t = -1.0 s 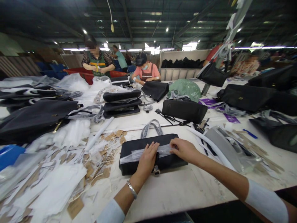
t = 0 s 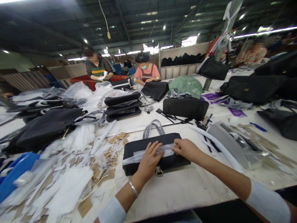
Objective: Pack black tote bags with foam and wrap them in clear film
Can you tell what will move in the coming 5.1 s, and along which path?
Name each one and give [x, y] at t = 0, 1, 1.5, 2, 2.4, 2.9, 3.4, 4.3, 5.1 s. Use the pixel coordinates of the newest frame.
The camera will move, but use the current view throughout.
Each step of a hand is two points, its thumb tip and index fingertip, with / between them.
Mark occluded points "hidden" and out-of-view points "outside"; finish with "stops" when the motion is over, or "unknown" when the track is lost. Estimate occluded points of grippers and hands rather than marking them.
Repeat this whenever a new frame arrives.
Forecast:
translucent film strip: [148, 154] [152, 147] [152, 149] [152, 148] [154, 147] [155, 148] [152, 150] [151, 152] hidden
left hand: [157, 156]/[166, 151] [159, 159]/[159, 152] [160, 159]/[154, 155] [158, 173]/[161, 163] [131, 147]/[133, 146] [136, 150]/[134, 151] [132, 151]/[131, 152] [170, 159]/[173, 148] unknown
right hand: [172, 147]/[174, 148] [173, 145]/[173, 142] [173, 145]/[172, 142] [173, 145]/[172, 141] [173, 144]/[172, 142] [173, 145]/[173, 143] [173, 145]/[173, 142] [189, 145]/[187, 140] unknown

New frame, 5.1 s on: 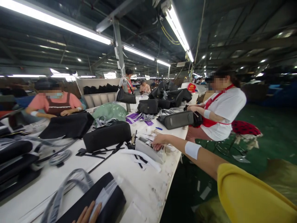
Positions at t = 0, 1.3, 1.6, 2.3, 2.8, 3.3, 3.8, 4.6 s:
translucent film strip: hidden [89, 216] outside [84, 221] [84, 220] outside outside outside
piece of clear tape: hidden [162, 146] [166, 147] [166, 147] [167, 150] [158, 164] [90, 209] [91, 212]

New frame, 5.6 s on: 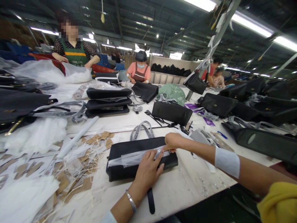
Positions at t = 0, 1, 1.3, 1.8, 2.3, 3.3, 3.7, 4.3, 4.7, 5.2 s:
black tote bag: [142, 159] [142, 159] [142, 159] [143, 155] [149, 186] [142, 185] [147, 180] [147, 180] [148, 170] [148, 169]
translucent film strip: [137, 158] [139, 157] [140, 156] [152, 162] hidden hidden hidden hidden hidden hidden
left hand: [163, 165]/[164, 153] [163, 165]/[165, 154] [163, 165]/[165, 154] [149, 163]/[155, 148] [130, 217]/[149, 193] [150, 196]/[152, 175] [150, 197]/[152, 178] [148, 192]/[148, 176] [126, 141]/[128, 138] [132, 137]/[132, 137]
right hand: [160, 152]/[173, 151] [169, 144]/[168, 140] [164, 148]/[169, 138] [174, 152]/[177, 138] [190, 193]/[187, 185] [166, 185]/[158, 169] [153, 144]/[149, 143] [153, 141]/[155, 142] [154, 136]/[155, 137] [156, 138]/[156, 138]

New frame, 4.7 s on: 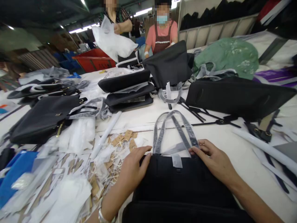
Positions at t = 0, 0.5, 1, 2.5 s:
left hand: [149, 155]/[152, 148] [158, 145]/[158, 142] [161, 159]/[161, 162] [156, 155]/[156, 153]
right hand: [193, 146]/[194, 146] [197, 154]/[197, 150] [201, 154]/[203, 149] [201, 149]/[202, 146]

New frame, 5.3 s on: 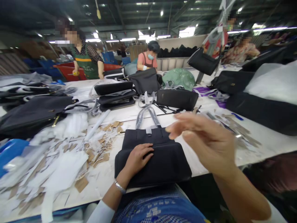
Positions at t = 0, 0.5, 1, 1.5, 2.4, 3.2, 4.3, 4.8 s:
black tote bag: [151, 156] [151, 156] [151, 156] [151, 156] [151, 156] [151, 156] [151, 156] [150, 145]
left hand: [152, 154]/[154, 151] [153, 154]/[153, 150] [151, 159]/[142, 153] [139, 146]/[139, 143] [108, 126]/[109, 123] [139, 155]/[140, 148] [131, 144]/[134, 142] [143, 111]/[142, 110]

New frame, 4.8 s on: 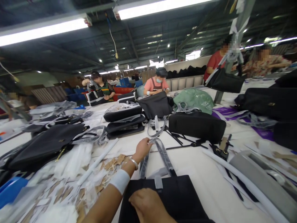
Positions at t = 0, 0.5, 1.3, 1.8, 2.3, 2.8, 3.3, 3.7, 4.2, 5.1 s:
black tote bag: [163, 201] [162, 198] [160, 189] [158, 180] [158, 181] [159, 186] [159, 184] [158, 185] [157, 183] [159, 188]
left hand: [152, 143]/[151, 141] [148, 139]/[150, 142] [147, 139]/[149, 140] [149, 134]/[151, 139] [147, 140]/[149, 137] [146, 138]/[148, 133] [149, 135]/[149, 132] [148, 133]/[150, 131] [147, 131]/[150, 130] [145, 137]/[147, 139]
right hand: [132, 204]/[129, 203] [152, 184]/[146, 175] [160, 142]/[157, 137] [157, 135]/[157, 135] [154, 140]/[154, 134] [155, 138]/[153, 137] [157, 135]/[157, 131] [158, 133]/[158, 129] [156, 134]/[155, 136] [155, 137]/[154, 139]

